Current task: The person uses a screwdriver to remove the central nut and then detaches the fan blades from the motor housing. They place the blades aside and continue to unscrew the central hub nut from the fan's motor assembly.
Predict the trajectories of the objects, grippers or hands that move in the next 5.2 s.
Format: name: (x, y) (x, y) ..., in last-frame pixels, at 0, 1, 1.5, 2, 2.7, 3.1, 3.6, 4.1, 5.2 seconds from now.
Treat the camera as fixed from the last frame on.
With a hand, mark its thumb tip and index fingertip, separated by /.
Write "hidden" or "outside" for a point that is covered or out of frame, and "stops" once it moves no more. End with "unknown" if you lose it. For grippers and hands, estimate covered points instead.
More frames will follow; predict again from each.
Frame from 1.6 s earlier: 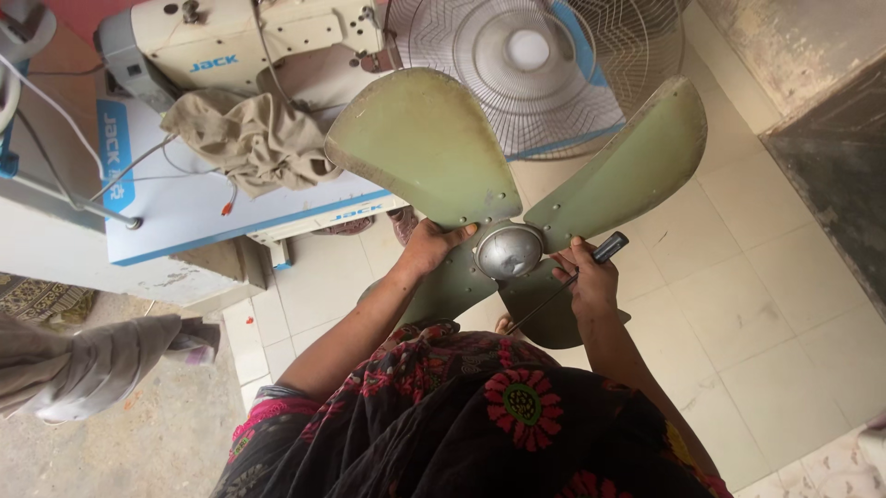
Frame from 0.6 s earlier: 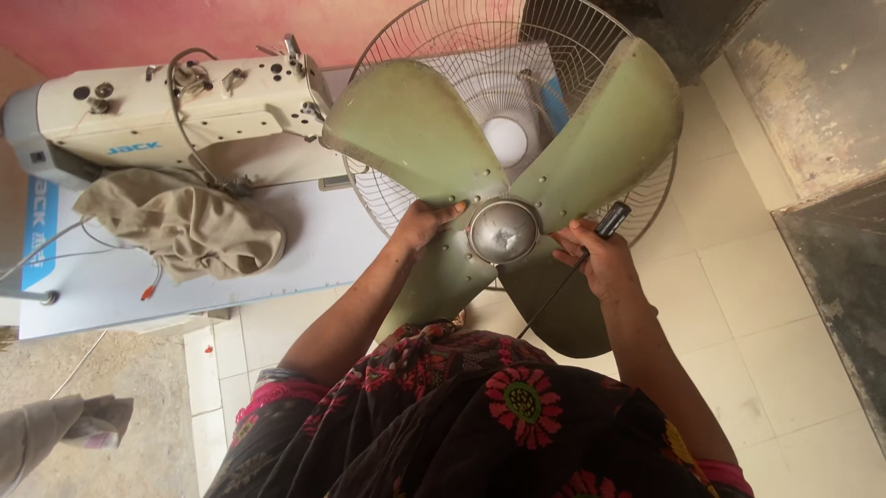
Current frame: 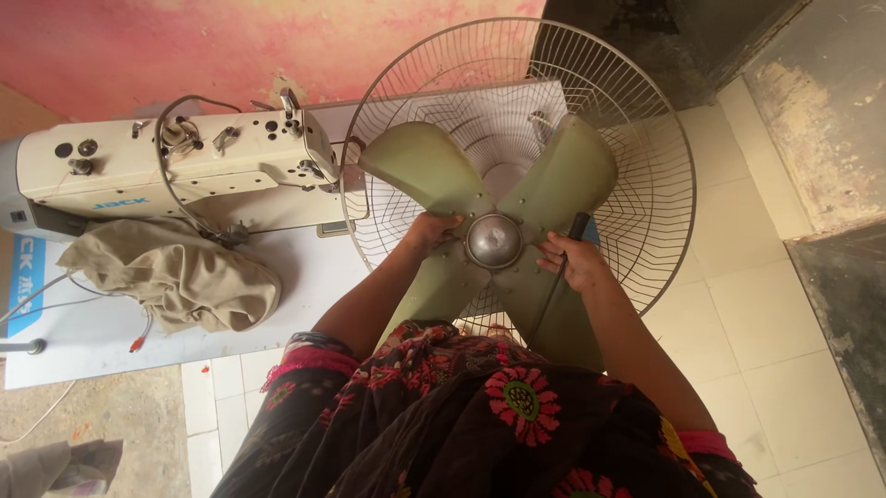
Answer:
long black-handled screwdriver: (559, 277) (538, 283) (516, 356) (421, 473) outside outside outside outside outside
left hand: (461, 218)/(459, 218) (436, 247)/(444, 239) (382, 382)/(422, 349) outside/(353, 493) outside outside outside outside outside
right hand: (551, 234)/(554, 239) (541, 236)/(533, 230) (508, 316)/(479, 299) (394, 456)/(360, 442) outside outside outside outside outside

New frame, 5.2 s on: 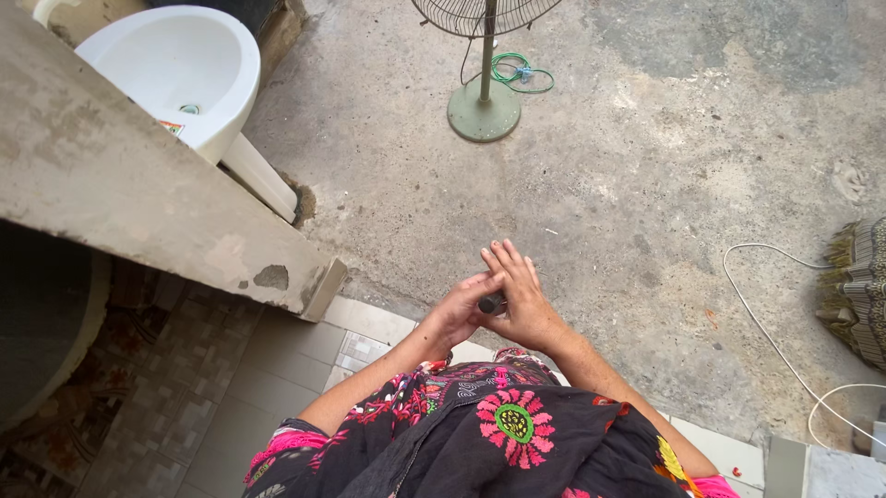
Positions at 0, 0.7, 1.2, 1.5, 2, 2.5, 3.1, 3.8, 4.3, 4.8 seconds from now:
long black-handled screwdriver: (490, 304) (539, 164) (530, 176) (527, 195) (533, 183) (506, 149) (523, 153) (528, 132) (539, 83) (588, 28)
left hand: (494, 272)/(513, 272) (534, 185)/(525, 161) (537, 174)/(536, 176) (518, 209)/(510, 206) (523, 193)/(524, 192) (512, 158)/(509, 151) (524, 158)/(527, 157) (530, 136)/(533, 136) (542, 85)/(546, 86) (597, 35)/(608, 40)
right hand: (478, 315)/(487, 251) (551, 174)/(553, 154) (555, 165)/(550, 165) (556, 210)/(562, 213) (553, 169)/(551, 169) (559, 169)/(562, 168) (535, 185)/(539, 174) (537, 152)/(536, 152) (556, 80)/(552, 75) (629, 26)/(617, 19)

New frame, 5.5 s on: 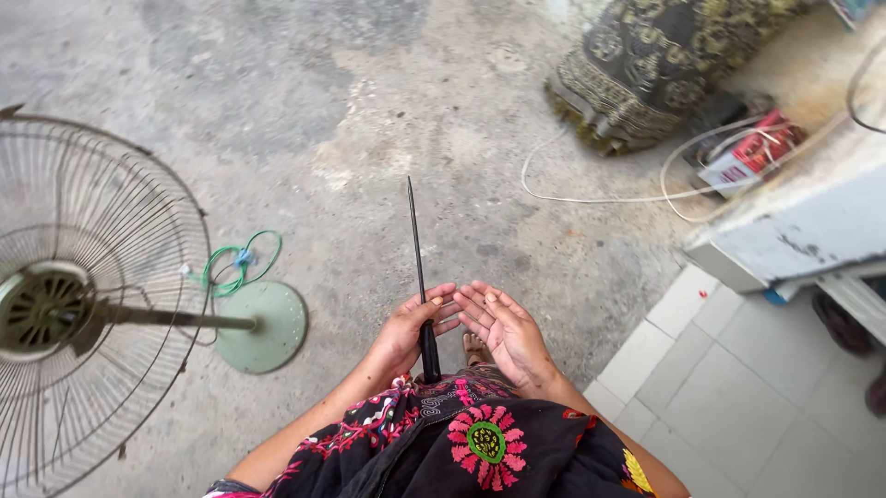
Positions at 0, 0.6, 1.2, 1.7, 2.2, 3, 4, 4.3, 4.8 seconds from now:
long black-handled screwdriver: (421, 281) (682, 414) outside outside outside outside outside outside outside
left hand: (436, 299)/(453, 287) (682, 446)/(700, 447) outside outside outside outside outside outside outside
right hand: (494, 295)/(476, 283) outside/(717, 478) outside outside outside outside outside outside outside

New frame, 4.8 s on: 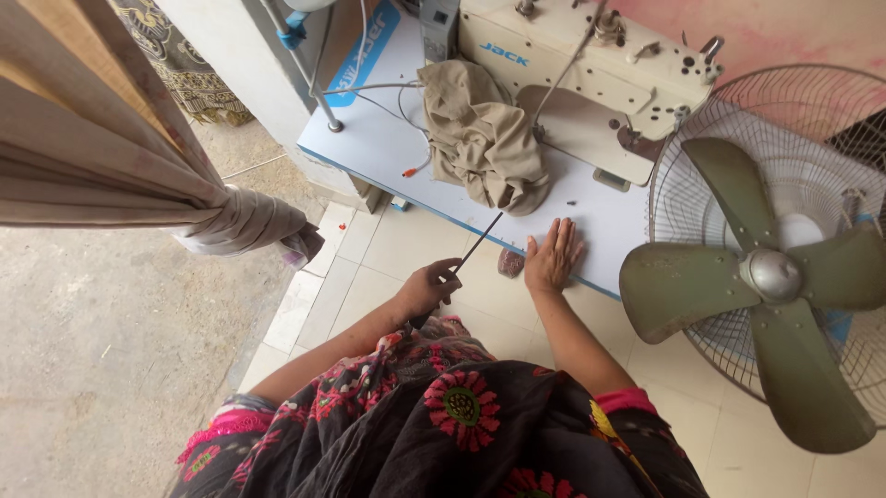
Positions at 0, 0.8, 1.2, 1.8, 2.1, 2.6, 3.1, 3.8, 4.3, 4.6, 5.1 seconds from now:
long black-handled screwdriver: (457, 268) (275, 345) (137, 473) outside outside outside outside outside outside outside outside
left hand: (454, 287)/(458, 262) (282, 363)/(278, 344) (147, 491)/(149, 472) outside outside outside outside outside outside outside outside
right hand: (529, 239)/(559, 220) (294, 341)/(291, 299) (128, 473)/(115, 438) outside outside outside outside outside outside outside outside

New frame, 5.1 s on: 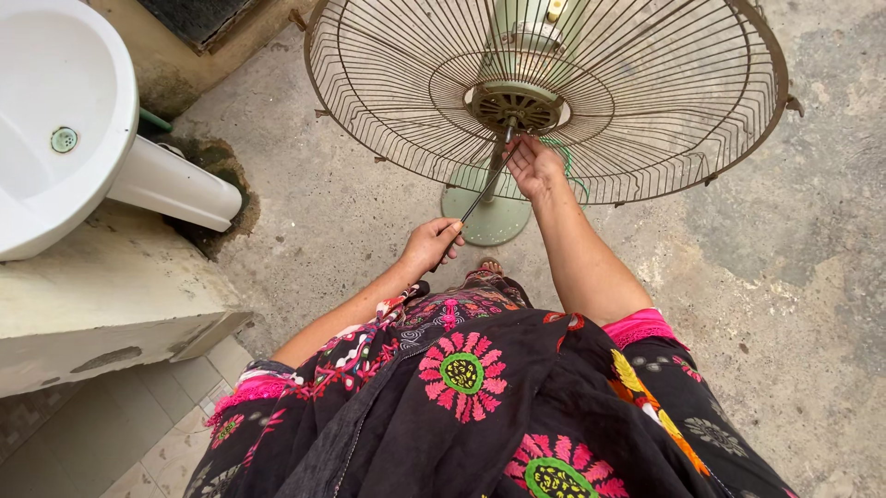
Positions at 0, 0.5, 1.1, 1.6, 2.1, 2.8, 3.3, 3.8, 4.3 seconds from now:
long black-handled screwdriver: (473, 206) (482, 197) (483, 193) (482, 193) (486, 184) (489, 186) (491, 189) (490, 186) (488, 195)
left hand: (457, 227)/(462, 228) (463, 217)/(469, 220) (466, 218)/(468, 216) (470, 219)/(464, 217) (471, 222)/(458, 214) (479, 224)/(467, 222) (479, 224)/(469, 216) (477, 221)/(469, 210) (482, 220)/(481, 203)

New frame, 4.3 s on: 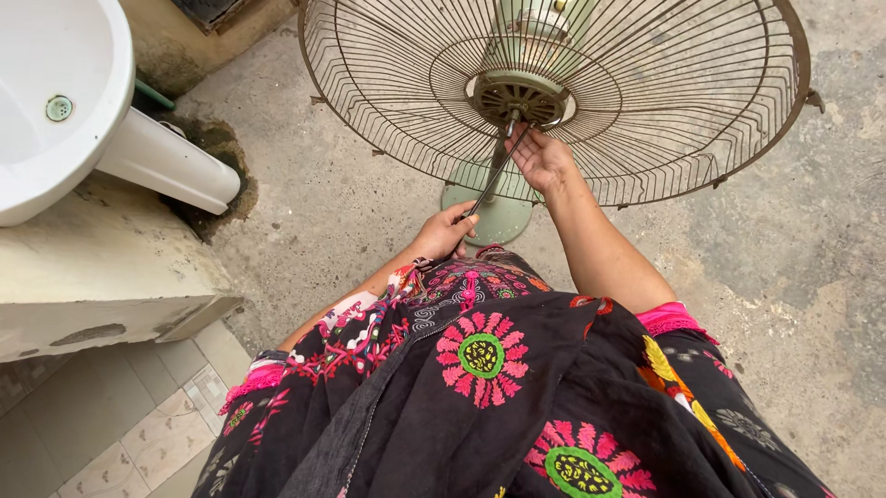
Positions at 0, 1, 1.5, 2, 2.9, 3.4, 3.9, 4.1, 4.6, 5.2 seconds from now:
left hand: (477, 218)/(477, 200) (466, 217)/(464, 196) (466, 211)/(456, 208) (468, 206)/(479, 219) (474, 200)/(487, 207) (462, 226)/(459, 207) (454, 216)/(449, 205) (451, 212)/(464, 218) (461, 216)/(451, 202) (471, 217)/(468, 209)

